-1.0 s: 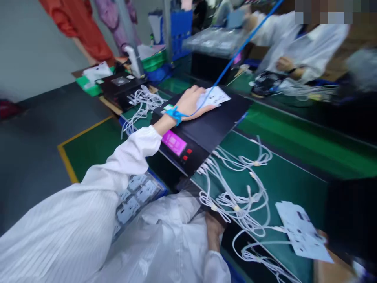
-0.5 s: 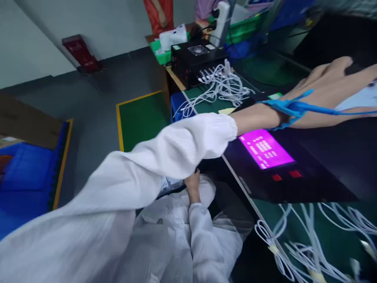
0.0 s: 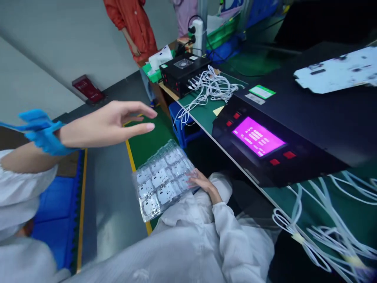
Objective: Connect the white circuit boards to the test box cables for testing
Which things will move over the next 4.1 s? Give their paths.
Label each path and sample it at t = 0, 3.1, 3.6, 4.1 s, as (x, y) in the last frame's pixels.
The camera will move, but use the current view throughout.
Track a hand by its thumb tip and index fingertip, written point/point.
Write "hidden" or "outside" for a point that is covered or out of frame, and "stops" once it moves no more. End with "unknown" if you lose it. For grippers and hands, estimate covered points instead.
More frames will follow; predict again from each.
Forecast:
white circuit board: hidden (203, 165) (209, 156) (217, 145)
left hand: (157, 126)/(160, 118) (202, 159)/(237, 152) (204, 173)/(226, 171) (206, 159)/(232, 156)

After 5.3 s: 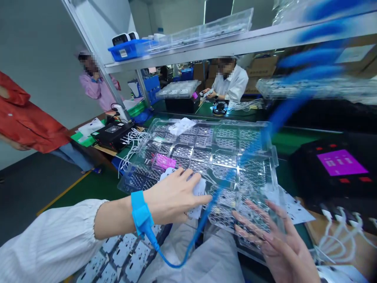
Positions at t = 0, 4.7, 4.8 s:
white circuit board: (174, 181) (231, 140) (256, 155)
white circuit board: (194, 197) (187, 137) (187, 137)
left hand: (186, 209)/(205, 195) (236, 154)/(244, 136) (265, 177)/(271, 152)
right hand: (265, 222)/(266, 199) (244, 232)/(249, 217) (235, 195)/(247, 183)

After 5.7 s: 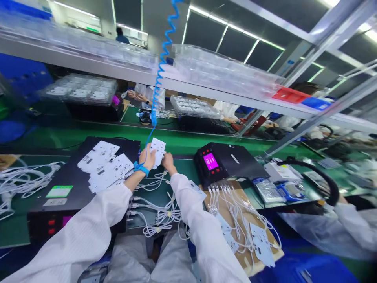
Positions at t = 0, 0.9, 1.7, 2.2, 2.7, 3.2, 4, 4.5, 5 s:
white circuit board: (156, 153) (163, 154) (164, 157) (164, 157) (168, 156) stops
white test cable: hidden (180, 165) (181, 165) (180, 165) (169, 173) (169, 173) (173, 171) stops
left hand: (155, 149)/(155, 144) (163, 150)/(162, 142) (165, 153)/(163, 145) (165, 155)/(163, 146) (165, 160)/(166, 154) (165, 161)/(166, 156) stops

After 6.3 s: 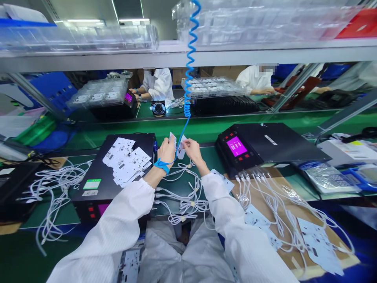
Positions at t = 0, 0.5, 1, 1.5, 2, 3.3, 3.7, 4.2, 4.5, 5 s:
white circuit board: (176, 146) (173, 139) (173, 142) (173, 142) (177, 146) (179, 146) (180, 148) (179, 148) (186, 147) (184, 146)
white test cable: hidden hidden (177, 169) (180, 163) (200, 155) (199, 157) (199, 157) (210, 151) (206, 157) (203, 156)
left hand: (173, 149)/(174, 137) (173, 144)/(172, 131) (174, 140)/(173, 130) (171, 139)/(166, 125) (177, 140)/(171, 128) (179, 142)/(175, 130) (179, 143)/(175, 132) (178, 146)/(172, 134) (184, 145)/(183, 140) (181, 143)/(179, 138)

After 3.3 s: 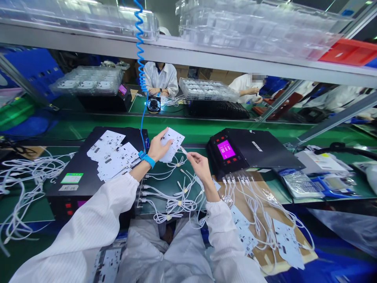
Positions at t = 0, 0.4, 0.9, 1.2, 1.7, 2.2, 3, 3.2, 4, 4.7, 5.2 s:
white circuit board: (171, 145) (171, 146) (171, 146) (177, 146) (175, 144) (176, 148) (176, 146) (177, 146) (173, 150) (164, 156) (164, 156)
white circuit board: (120, 161) (120, 161) (120, 161) (120, 161) (120, 161) (120, 161) (120, 161) (120, 161) (120, 161) (121, 163) (152, 168)
white test cable: (190, 157) (190, 157) (201, 152) (196, 157) (193, 157) (183, 160) (180, 158) (180, 157) (176, 160) hidden hidden
left hand: (171, 140)/(168, 127) (172, 142)/(168, 130) (170, 144)/(165, 132) (176, 144)/(175, 138) (173, 142)/(171, 137) (175, 148)/(175, 146) (174, 148)/(176, 148) (175, 148)/(176, 149) (171, 153)/(173, 149) (112, 176)/(110, 170) (137, 181)/(130, 169)
right hand: (187, 155)/(186, 155) (187, 153)/(185, 154) (201, 150)/(200, 150) (198, 152)/(201, 152) (192, 155)/(189, 153) (182, 153)/(179, 145) (178, 149)/(176, 149) (178, 149)/(176, 148) (172, 149)/(169, 149) (151, 155)/(150, 158) (157, 166)/(159, 159)

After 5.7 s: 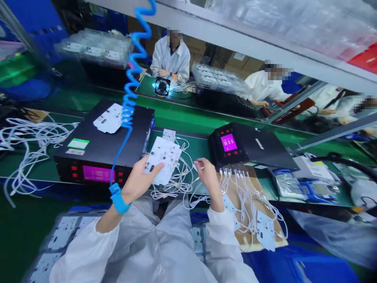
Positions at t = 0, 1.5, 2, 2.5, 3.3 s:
white circuit board: (163, 160) (166, 160) (166, 160) (166, 160) (168, 166)
white test cable: (195, 167) (188, 168) (188, 169) (189, 168) (187, 171)
left hand: (166, 162)/(163, 156) (168, 160)/(159, 150) (168, 161)/(160, 148) (168, 161)/(160, 148) (169, 166)/(163, 152)
right hand: (193, 161)/(193, 161) (186, 165)/(185, 169) (185, 168)/(184, 170) (188, 165)/(187, 166) (185, 169)/(184, 169)

